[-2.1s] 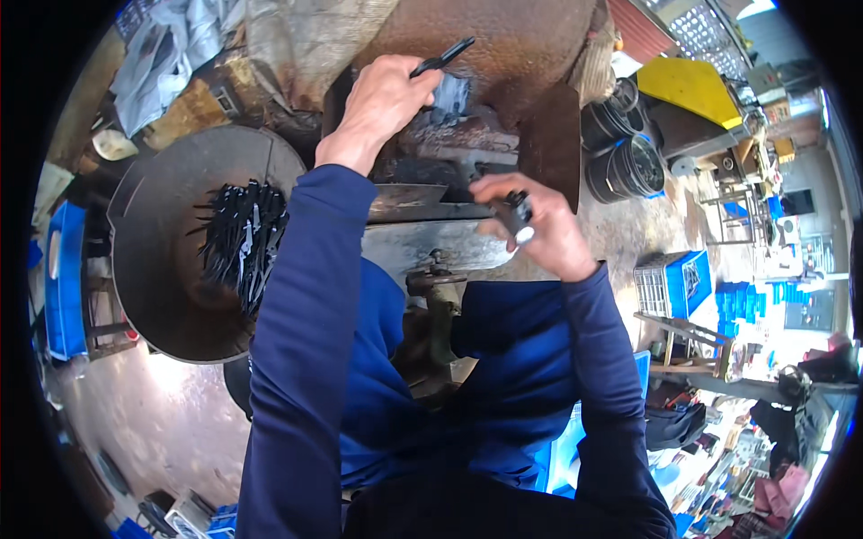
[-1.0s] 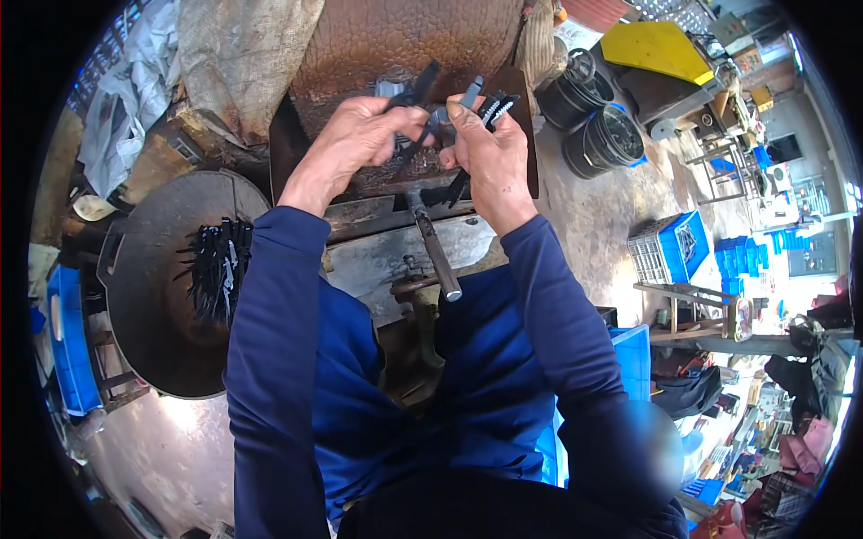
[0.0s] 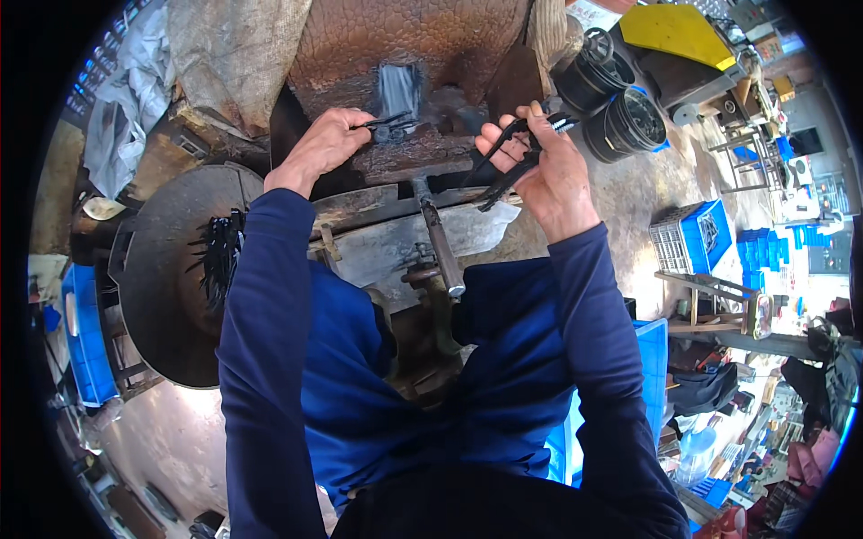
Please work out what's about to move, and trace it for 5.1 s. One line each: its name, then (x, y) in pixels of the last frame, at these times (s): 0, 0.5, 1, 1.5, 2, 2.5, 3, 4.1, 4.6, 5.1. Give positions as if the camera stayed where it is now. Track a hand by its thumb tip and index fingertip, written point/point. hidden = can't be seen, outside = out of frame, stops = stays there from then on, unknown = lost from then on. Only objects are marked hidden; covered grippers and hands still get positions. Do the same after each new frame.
hinged metal jig with steel lever handle: (437, 236) (444, 240) (441, 189) (414, 34) (412, 14) (429, 85) (409, 49) hidden hidden (415, 44)
bunch of black plier halves: (526, 162) (464, 214) (454, 196) (428, 16) (418, 7) (433, 15) (449, 24) hidden hidden (456, 15)
black metal plier halves: (383, 123) (343, 102) (325, 79) (326, 45) (350, 48) hidden hidden hidden hidden hidden
left hand: (368, 134)/(371, 134) (334, 114)/(338, 119) (323, 84)/(325, 88) (324, 64)/(333, 65) (347, 66)/(357, 70) (290, 70)/(307, 75) (261, 286)/(242, 282) (238, 284)/(225, 273) (237, 274)/(226, 271) (222, 275)/(221, 279)
right hand: (539, 106)/(522, 113) (458, 222)/(449, 199) (437, 215)/(427, 182) (403, 29)/(423, 28) (397, 15)/(419, 12) (412, 5)/(424, 12) (414, 2)/(425, 7) unknown

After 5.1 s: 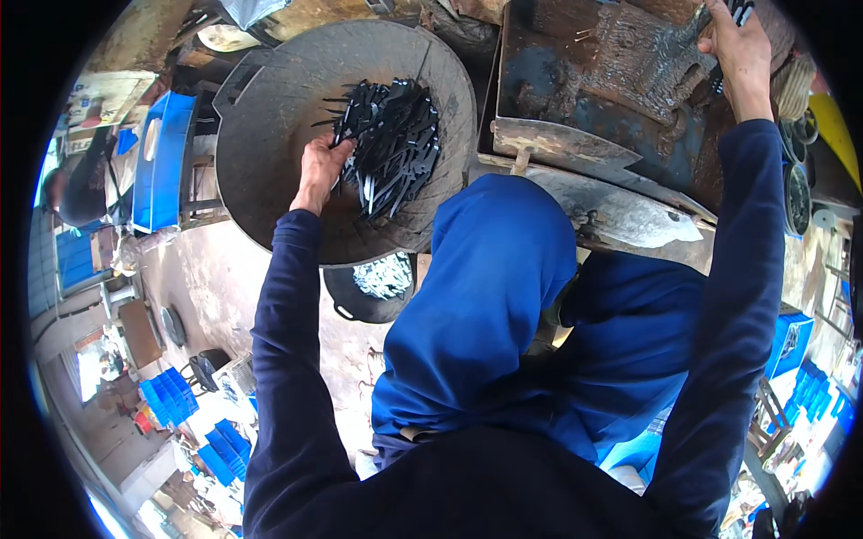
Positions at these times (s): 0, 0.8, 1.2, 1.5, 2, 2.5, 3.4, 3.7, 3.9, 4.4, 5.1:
hinged metal jig with steel lever handle: (694, 27) (691, 27) (695, 30) (694, 29) (695, 27) (693, 26) (728, 13) (720, 11) (719, 10) (707, 14) (660, 244)
bunch of black plier halves: (735, 27) (730, 26) (734, 29) (733, 29) (734, 27) (734, 23) (753, 26) (747, 19) (743, 21) (733, 40) (668, 232)
black metal plier halves: hidden hidden hidden hidden hidden hidden (769, 31) (729, 29) (720, 16) outside (639, 47)
left hand: (351, 143)/(348, 146) (369, 138)/(374, 147) (369, 127)/(366, 140) (403, 134)/(398, 129) (396, 163)/(396, 155) (408, 179)/(402, 158) (750, 41)/(742, 44) (708, 39)/(703, 55) (712, 33)/(710, 41) (686, 9)/(672, 1) (628, 53)/(604, 53)
right hand: outside/(713, 3) outside/(711, 1) outside outside outside outside (729, 15)/(724, 11) outside (709, 5)/outside (707, 10)/(707, 8) (651, 241)/(655, 211)

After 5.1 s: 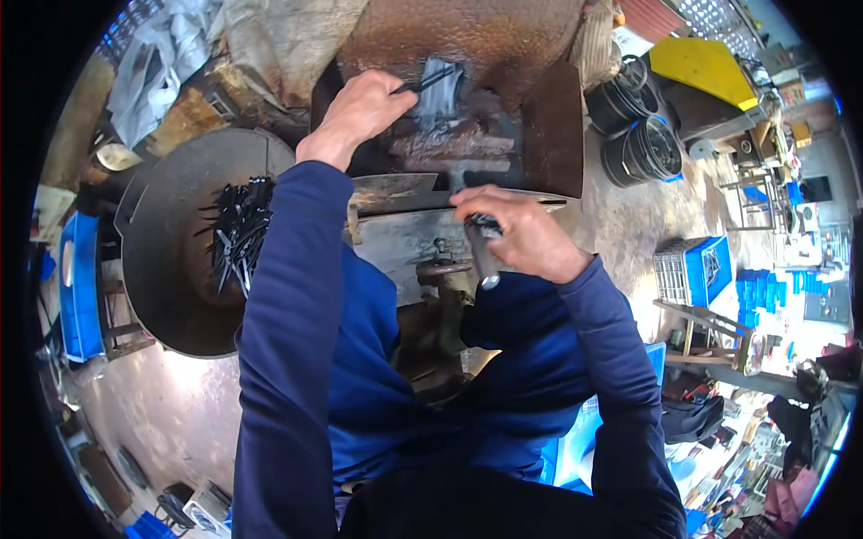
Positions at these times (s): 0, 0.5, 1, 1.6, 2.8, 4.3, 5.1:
hinged metal jig with steel lever handle: (473, 236) (470, 229) (470, 229) (470, 229) (477, 222) (464, 41) (467, 63)
bunch of black plier halves: (485, 224) (528, 150) (535, 125) (556, 170) (498, 227) (498, 37) (501, 79)
black metal plier halves: (423, 82) (424, 71) (454, 63) (426, 113) (404, 71) hidden hidden
curved steel plier half: (436, 124) (436, 124) (490, 109) (541, 133) hidden hidden hidden
left hand: (413, 92)/(397, 101) (421, 86)/(410, 94) (450, 81)/(455, 96) (409, 118)/(406, 123) (391, 84)/(382, 88) (297, 53)/(313, 60) (231, 258)/(219, 256)
right hand: (475, 238)/(464, 212) (509, 118)/(501, 116) (513, 91)/(509, 92) (580, 114)/(560, 116) (475, 233)/(466, 204) (461, 4)/(466, 9) (469, 5)/(478, 11)

